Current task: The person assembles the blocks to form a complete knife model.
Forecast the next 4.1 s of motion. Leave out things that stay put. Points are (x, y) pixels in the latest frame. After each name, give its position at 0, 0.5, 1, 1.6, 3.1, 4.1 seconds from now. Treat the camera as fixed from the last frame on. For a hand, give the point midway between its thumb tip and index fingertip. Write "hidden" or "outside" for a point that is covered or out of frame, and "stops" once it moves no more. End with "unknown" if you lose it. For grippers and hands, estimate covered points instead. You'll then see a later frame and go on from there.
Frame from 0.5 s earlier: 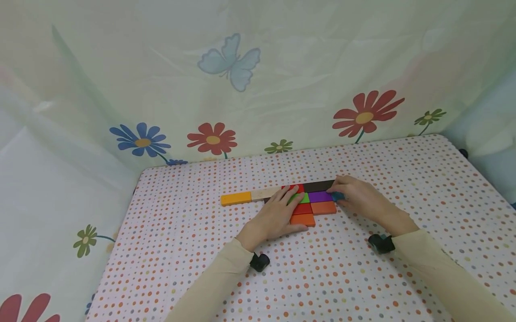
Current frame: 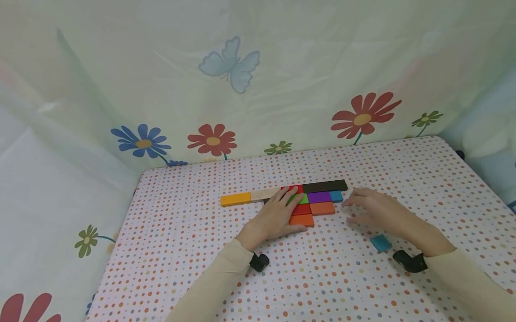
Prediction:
small light blue square block: (381, 242) (380, 242) (367, 235) (326, 219) (318, 216) (320, 218)
right hand: (357, 217) (385, 247) (370, 239) (334, 223) (318, 205) (327, 216)

